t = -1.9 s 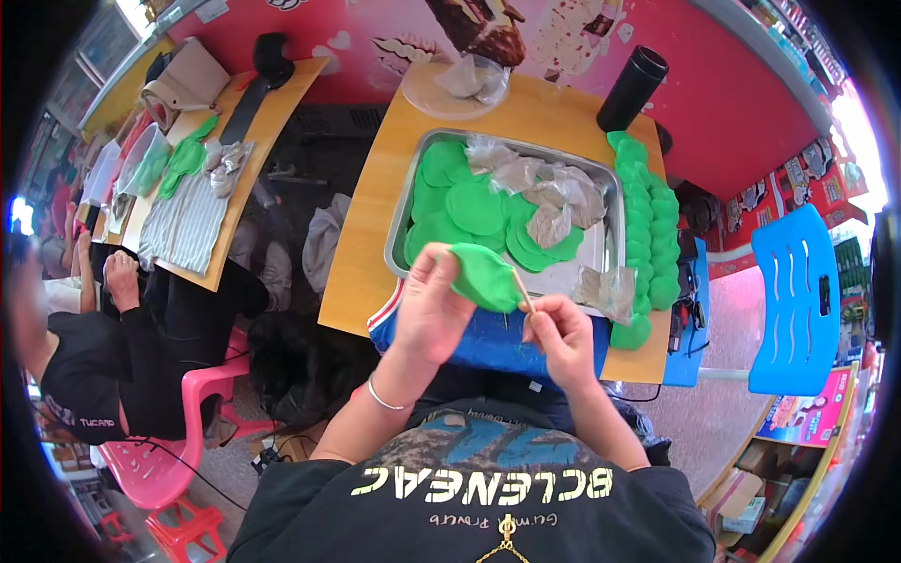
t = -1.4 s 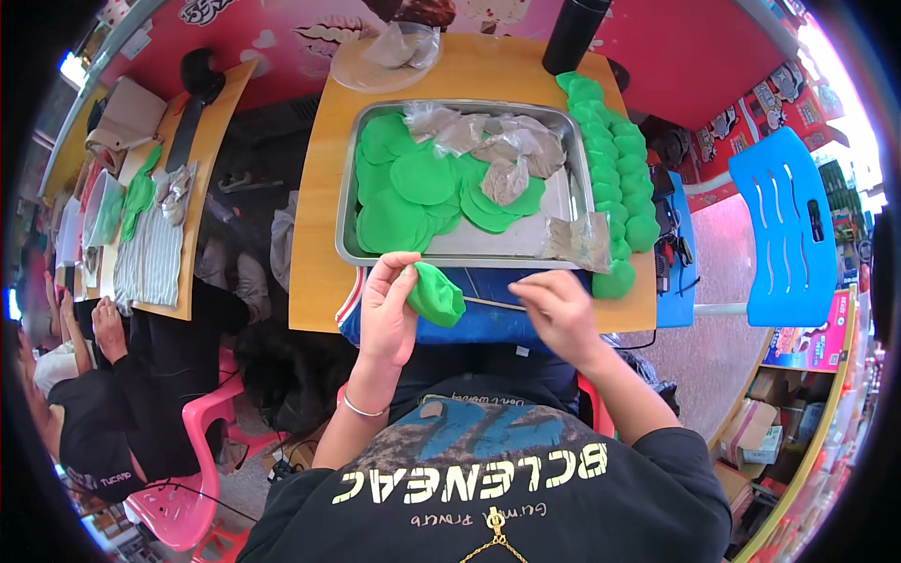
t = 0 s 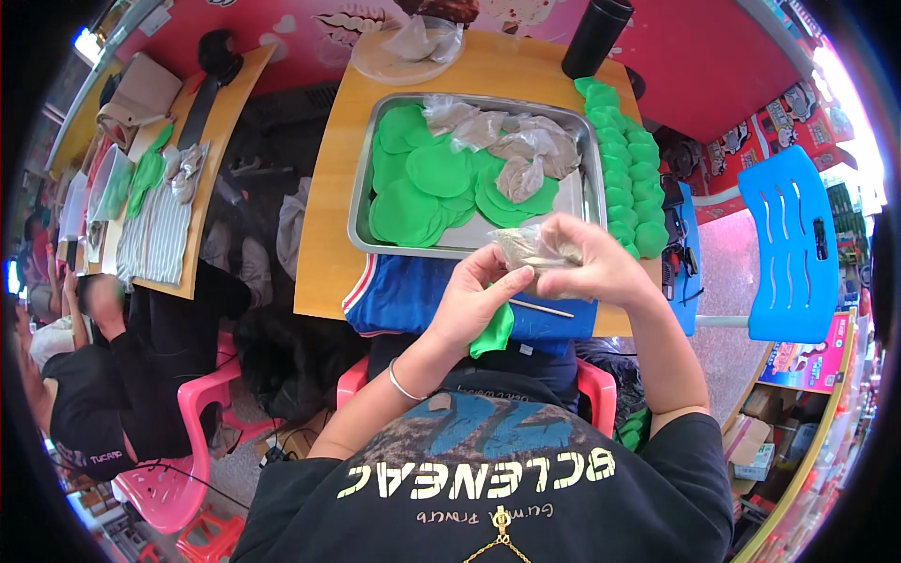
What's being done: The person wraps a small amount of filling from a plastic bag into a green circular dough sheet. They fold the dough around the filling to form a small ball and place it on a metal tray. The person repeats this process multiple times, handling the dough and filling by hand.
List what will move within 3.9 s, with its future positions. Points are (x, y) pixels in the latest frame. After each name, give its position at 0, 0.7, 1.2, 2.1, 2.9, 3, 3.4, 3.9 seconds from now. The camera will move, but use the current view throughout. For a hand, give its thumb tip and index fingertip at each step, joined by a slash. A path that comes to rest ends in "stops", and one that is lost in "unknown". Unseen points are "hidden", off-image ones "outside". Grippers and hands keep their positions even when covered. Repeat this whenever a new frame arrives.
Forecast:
green round pouch: (493, 331) (458, 276) (470, 274) (478, 293) stops
small plastic bag of brown filling: (535, 251) (530, 263) (515, 254) (513, 272) (510, 279) (512, 278) (517, 284) (518, 292)
left hand: (529, 274)/(533, 261) (417, 224)/(439, 248) (472, 255)/(482, 254) (480, 267)/(485, 270) (475, 266)/(481, 274) (480, 269)/(486, 277) (477, 269)/(485, 274) (492, 290)/(497, 286)
right hand: (539, 266)/(541, 255) (511, 288)/(510, 274) (491, 280)/(496, 259) (511, 270)/(502, 282) (507, 285)/(504, 282) (504, 276)/(503, 270) (502, 290)/(503, 279) (508, 302)/(516, 294)

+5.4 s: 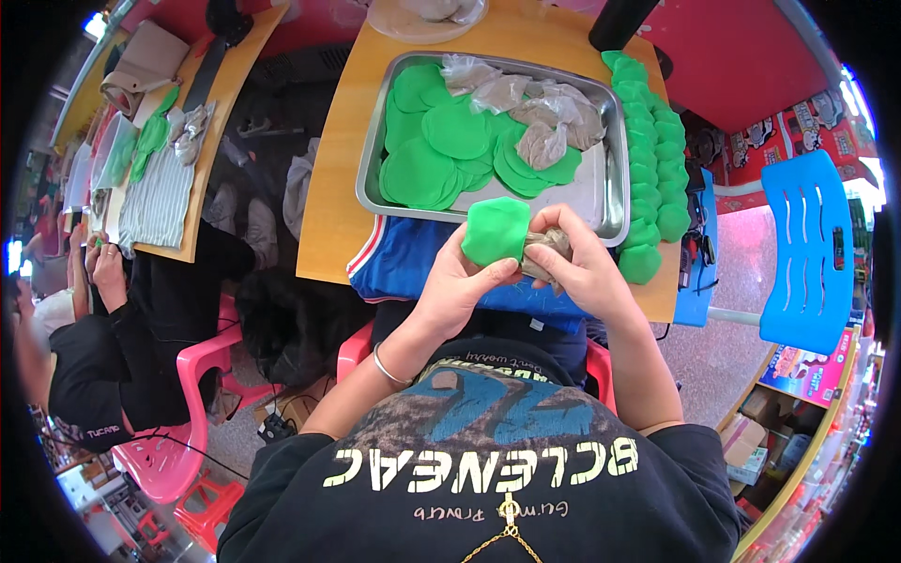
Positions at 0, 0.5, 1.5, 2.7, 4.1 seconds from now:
green round pouch: (496, 232) (487, 245) (488, 262) (476, 241) (495, 258)
small plastic bag of brown filling: (545, 253) (544, 242) (526, 245) (526, 240) (537, 244)
left hand: (515, 261)/(507, 222) (510, 259)/(502, 218) (479, 221)/(484, 232) (485, 244)/(489, 223) (483, 228)/(486, 235)
right hand: (530, 256)/(533, 234) (524, 251)/(539, 227) (524, 244)/(522, 222) (507, 252)/(521, 222) (521, 247)/(525, 235)

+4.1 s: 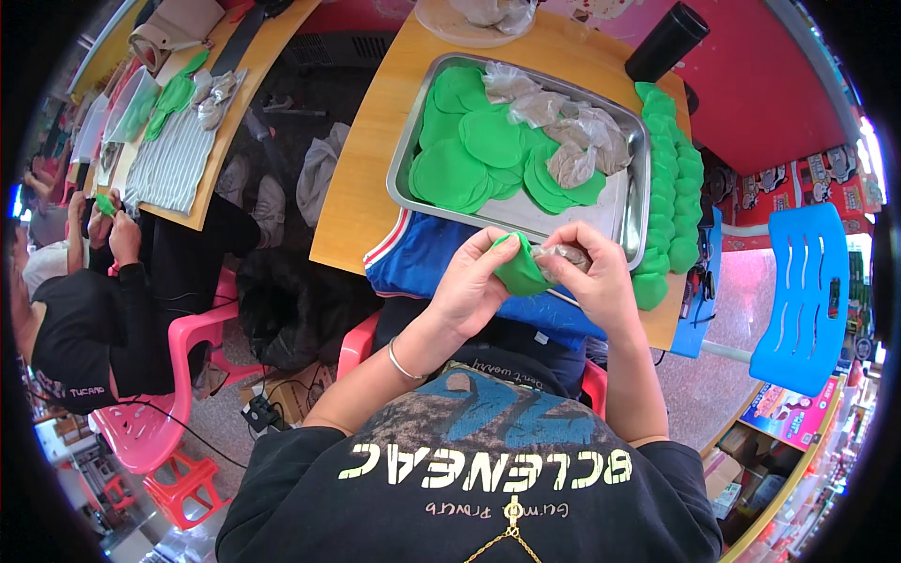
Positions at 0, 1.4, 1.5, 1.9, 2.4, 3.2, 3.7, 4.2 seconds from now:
green round pouch: (520, 267) (518, 262) (527, 252) (526, 257) (530, 253) (508, 264) (538, 267) (527, 267)
small plastic bag of brown filling: (562, 259) (558, 264) (567, 257) (564, 258) (567, 246) (536, 259) (555, 275) (556, 253)
left hand: (512, 237)/(514, 244) (539, 265)/(537, 250) (544, 269)/(534, 235) (549, 284)/(536, 241) (515, 243)/(539, 240) (510, 238)/(524, 239) (518, 240)/(525, 250) (516, 237)/(520, 246)
right hand: (546, 260)/(551, 249) (540, 257)/(549, 242) (545, 252)/(552, 240) (546, 262)/(544, 245) (551, 256)/(557, 229) (539, 274)/(545, 254) (559, 266)/(568, 260) (565, 239)/(577, 226)

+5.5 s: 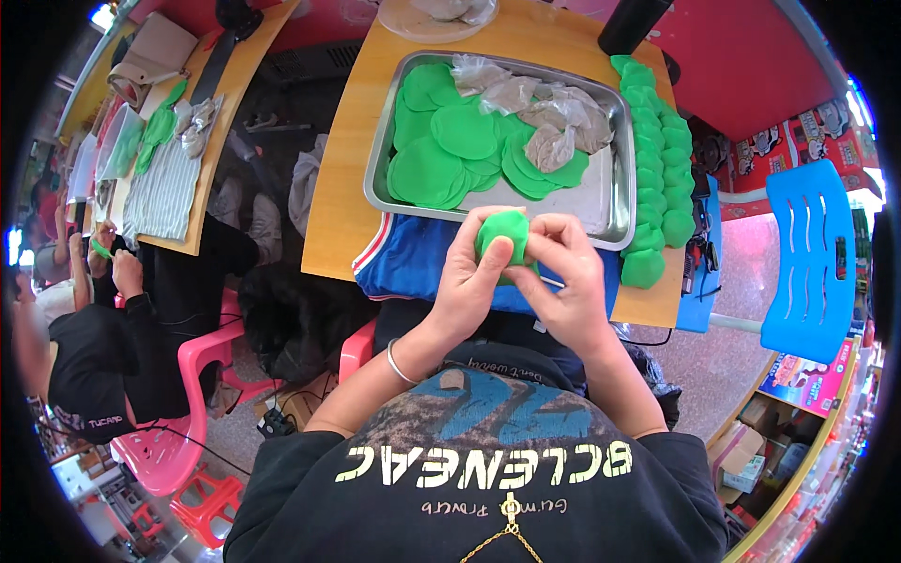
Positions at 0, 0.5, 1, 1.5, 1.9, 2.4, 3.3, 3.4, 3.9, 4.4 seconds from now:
green round pouch: (504, 239) (489, 230) (496, 251) (490, 246) (490, 241) (498, 256) (509, 248) (513, 247) (577, 245) (641, 229)
left hand: (504, 234)/(517, 226) (483, 228)/(493, 208) (479, 234)/(497, 214) (494, 235)/(510, 222) (474, 225)/(505, 214) (498, 236)/(513, 230) (501, 232)/(504, 221) (503, 234)/(504, 223) (457, 193)/(521, 192) (535, 243)/(567, 211)
right hand: (504, 282)/(512, 245) (504, 276)/(519, 254) (511, 285)/(516, 269) (506, 276)/(508, 256) (504, 269)/(507, 248) (523, 275)/(522, 256) (530, 251)/(550, 243) (529, 245)/(552, 238) (582, 226)/(588, 243) (639, 226)/(645, 231)

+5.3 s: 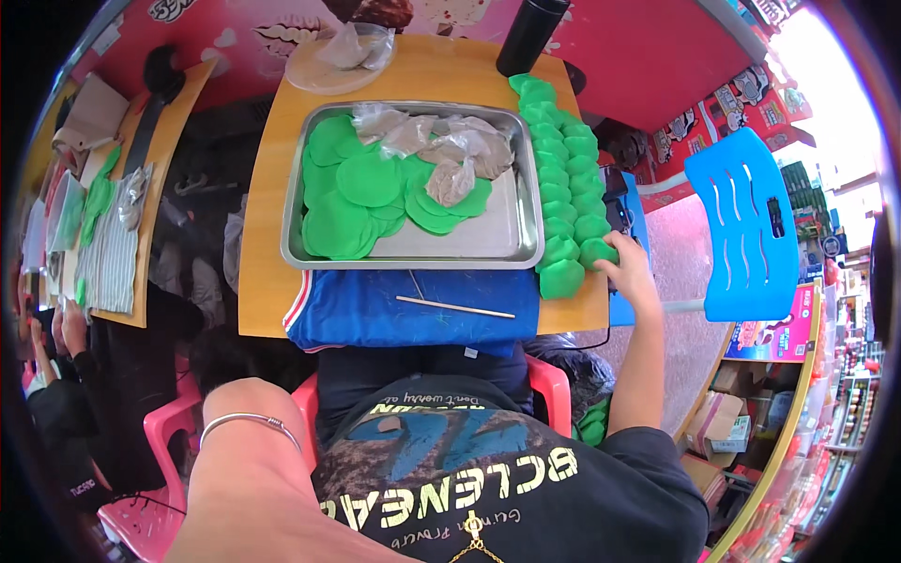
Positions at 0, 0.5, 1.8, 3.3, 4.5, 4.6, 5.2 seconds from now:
green round pouch: (369, 179) (369, 179) (372, 184) (401, 278) (407, 245) (400, 249) (414, 264)
right hand: (600, 261)/(608, 242) (598, 225)/(609, 206) (398, 209)/(397, 199) (411, 274)/(416, 270) (419, 238)/(423, 225) (416, 242)/(421, 230) (432, 239)/(429, 232)

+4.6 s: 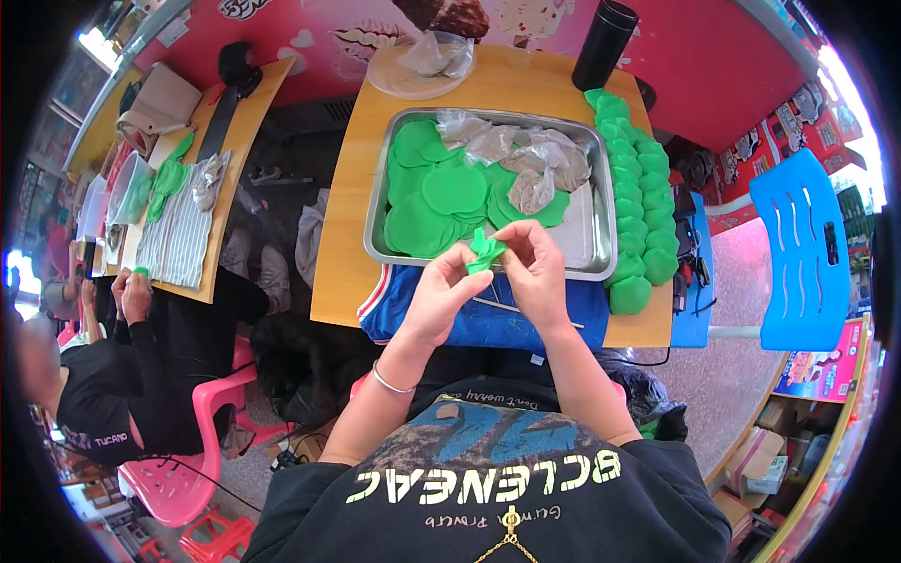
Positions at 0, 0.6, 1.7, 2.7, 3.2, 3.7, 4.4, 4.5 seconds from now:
green round pouch: (484, 251) (497, 266) (505, 295) (511, 274) (523, 250) (470, 272) (489, 302) (493, 308)
left hand: (484, 270)/(476, 267) (478, 261)/(476, 264) (461, 284)/(513, 285) (495, 294)/(503, 292) (447, 249)/(457, 239) (454, 250)/(465, 260) (476, 270)/(472, 281) (479, 271)/(473, 282)
right hand: (497, 246)/(503, 235) (514, 244)/(511, 237) (508, 278)/(496, 275) (517, 241)/(521, 240) (544, 238)/(548, 208) (472, 291)/(496, 250) (498, 266)/(512, 257) (486, 284)/(500, 274)

